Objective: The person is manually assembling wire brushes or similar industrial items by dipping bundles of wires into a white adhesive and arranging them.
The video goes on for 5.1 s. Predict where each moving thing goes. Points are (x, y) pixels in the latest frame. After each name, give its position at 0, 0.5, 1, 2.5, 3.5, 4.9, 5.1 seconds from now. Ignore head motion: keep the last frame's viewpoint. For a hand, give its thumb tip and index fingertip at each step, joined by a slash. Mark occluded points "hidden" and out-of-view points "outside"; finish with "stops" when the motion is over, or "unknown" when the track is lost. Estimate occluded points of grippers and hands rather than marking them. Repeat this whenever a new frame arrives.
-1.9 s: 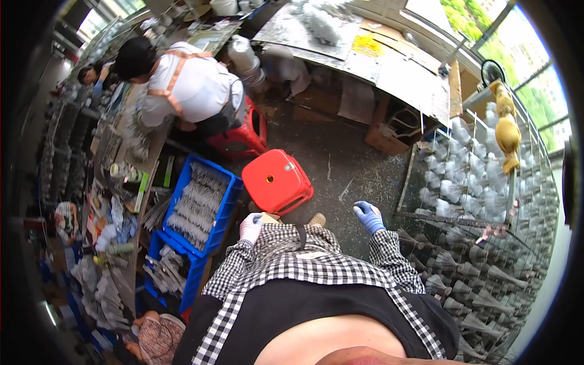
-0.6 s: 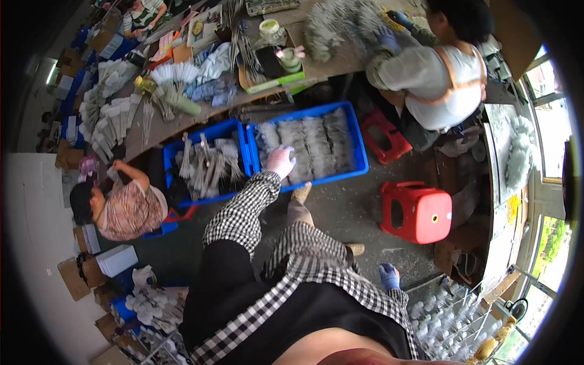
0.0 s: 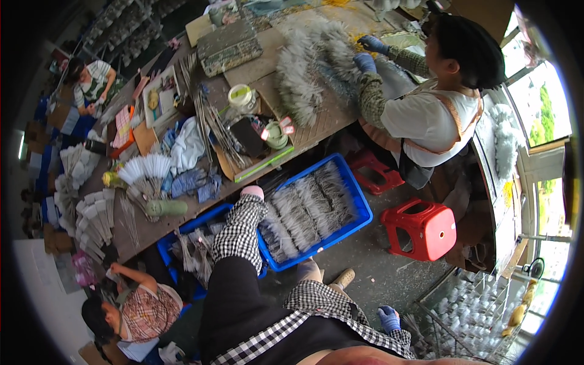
bundle of long metal rods: (260, 183) (260, 177) (216, 242) (483, 330) (546, 155) hidden hidden
left hand: (257, 194)/(255, 195) (247, 195)/(243, 194) (217, 251)/(196, 254) (430, 297)/(424, 299) (385, 167)/(381, 164) outside outside
right hand: (379, 310)/(380, 309) (364, 296)/(365, 294) (346, 271)/(343, 264) (499, 319)/(495, 323) (566, 193)/(558, 198) (366, 80)/(361, 74) (338, 80)/(333, 75)

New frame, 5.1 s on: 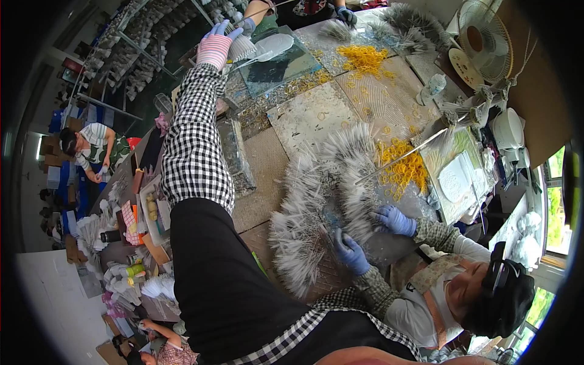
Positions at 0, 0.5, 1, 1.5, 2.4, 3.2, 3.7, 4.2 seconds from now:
banded bundle of white brushes: (242, 47) (234, 31) (221, 11) (218, 11) (221, 20) (245, 44) (229, 37) hidden
left hand: (215, 39)/(228, 24) (226, 40)/(229, 23) (215, 28)/(216, 23) (219, 25)/(222, 21) (222, 33)/(220, 22) (239, 37)/(240, 27) (271, 151)/(280, 136) (368, 340)/(377, 338)
right hand: (346, 236)/(341, 229) (326, 243)/(329, 241) (355, 244)/(357, 237) (329, 243)/(326, 233) (352, 247)/(348, 245) (370, 233)/(352, 229) (358, 222)/(351, 210) unknown

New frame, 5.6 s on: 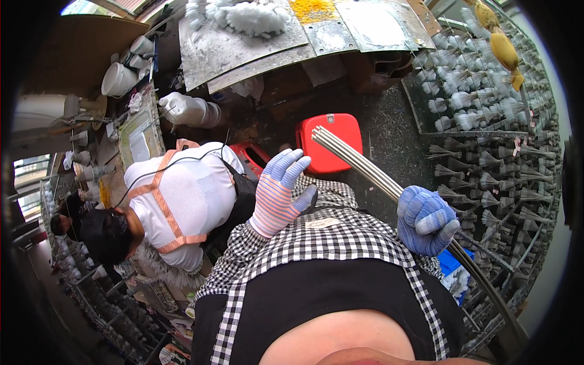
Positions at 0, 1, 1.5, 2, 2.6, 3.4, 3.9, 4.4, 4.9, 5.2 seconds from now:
bundle of long metal rods: (411, 205) (502, 65) (496, 35) (488, 16) hidden hidden hidden hidden hidden hidden
single long metal rod: hidden hidden hidden hidden hidden hidden (317, 70) (346, 37) (315, 16) (310, 18)
left hand: (311, 188)/(309, 158) (303, 50)/(307, 38) (357, 67)/(355, 58) (359, 68)/(353, 60) (351, 78)/(345, 73) (326, 62)/(319, 51) (312, 69)/(305, 55) (321, 89)/(320, 86) (315, 86)/(313, 84) (312, 67)/(311, 64)
right hand: (461, 225)/(423, 231) (488, 34)/(484, 40) (494, 28)/(496, 36) (474, 15)/(476, 19) outside outside (378, 48)/(381, 50) (384, 56)/(381, 48) (346, 108)/(342, 104) (287, 107)/(282, 106)

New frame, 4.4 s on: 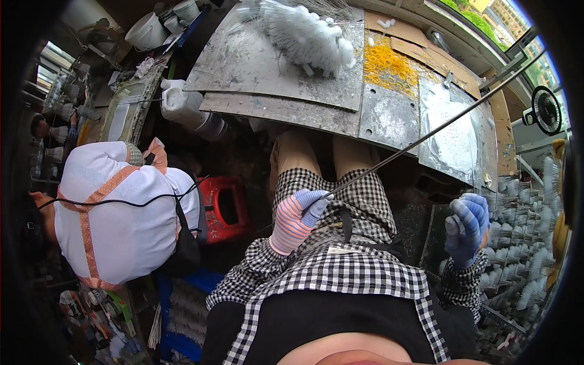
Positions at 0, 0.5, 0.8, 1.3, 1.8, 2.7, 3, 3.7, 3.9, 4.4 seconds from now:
single long metal rod: (415, 143) (390, 78) (382, 77) (390, 65) (340, 73) (409, 82) (435, 102) (442, 41) (440, 26) outside
left hand: (325, 202)/(327, 195) (320, 192)/(321, 185) (337, 154)/(340, 148) (346, 152)/(348, 145) (319, 182)/(322, 177) (348, 177)/(350, 172) (351, 174)/(352, 168) (309, 68)/(301, 70) (305, 34)/(301, 36) outside
right hand: (448, 216)/(453, 202) (361, 202)/(360, 193) (297, 163)/(294, 158) (290, 140)/(288, 138) (404, 202)/(403, 200) (414, 145)/(416, 146) (482, 92)/(461, 83) (503, 41)/(498, 43) (507, 37)/(500, 38) (506, 34)/(501, 34)

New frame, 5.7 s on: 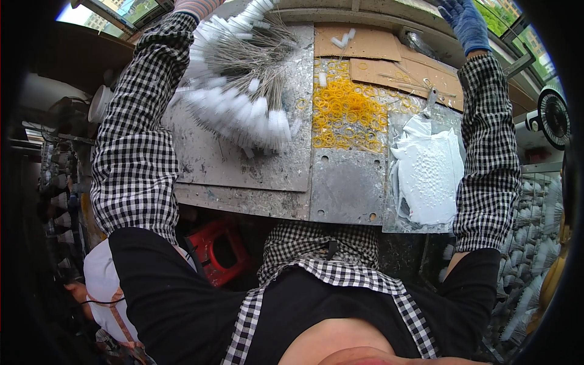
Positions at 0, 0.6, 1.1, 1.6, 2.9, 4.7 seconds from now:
handful of white-tipped wire brushes: hidden (268, 131) (222, 119) (233, 153) (251, 190) (319, 260)
left hand: outside (269, 124)/(261, 84) (254, 144)/(251, 109) (254, 159)/(254, 132) (260, 184)/(262, 171) (321, 241)/(324, 222)
right hand: (472, 4)/outside (304, 114)/(301, 111) (258, 165)/(260, 158) (287, 182)/(282, 175) (258, 140)/(257, 137) (283, 238)/(267, 214)

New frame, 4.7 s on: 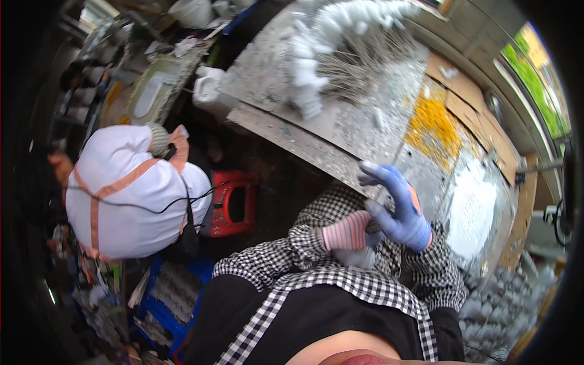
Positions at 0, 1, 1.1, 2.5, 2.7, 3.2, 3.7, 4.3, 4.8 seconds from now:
handful of white-tipped wire brushes: (360, 246) (424, 172) (410, 176) (384, 216) (388, 217) (397, 222) (389, 216) (374, 234) (419, 229)
left hand: (373, 228)/(382, 211) (442, 167)/(438, 155) (429, 180)/(425, 160) (373, 245)/(369, 238) (364, 239)/(365, 233) (362, 242)/(362, 237) (379, 240)/(378, 238) (367, 269)/(380, 236) (451, 244)/(465, 225)
right hand: (366, 205)/(360, 175) (407, 204)/(454, 161) (393, 194)/(426, 164) (379, 239)/(375, 235) (381, 251)/(386, 243) (405, 241)/(420, 226) (378, 240)/(378, 234) (360, 260)/(367, 242) (389, 232)/(414, 199)

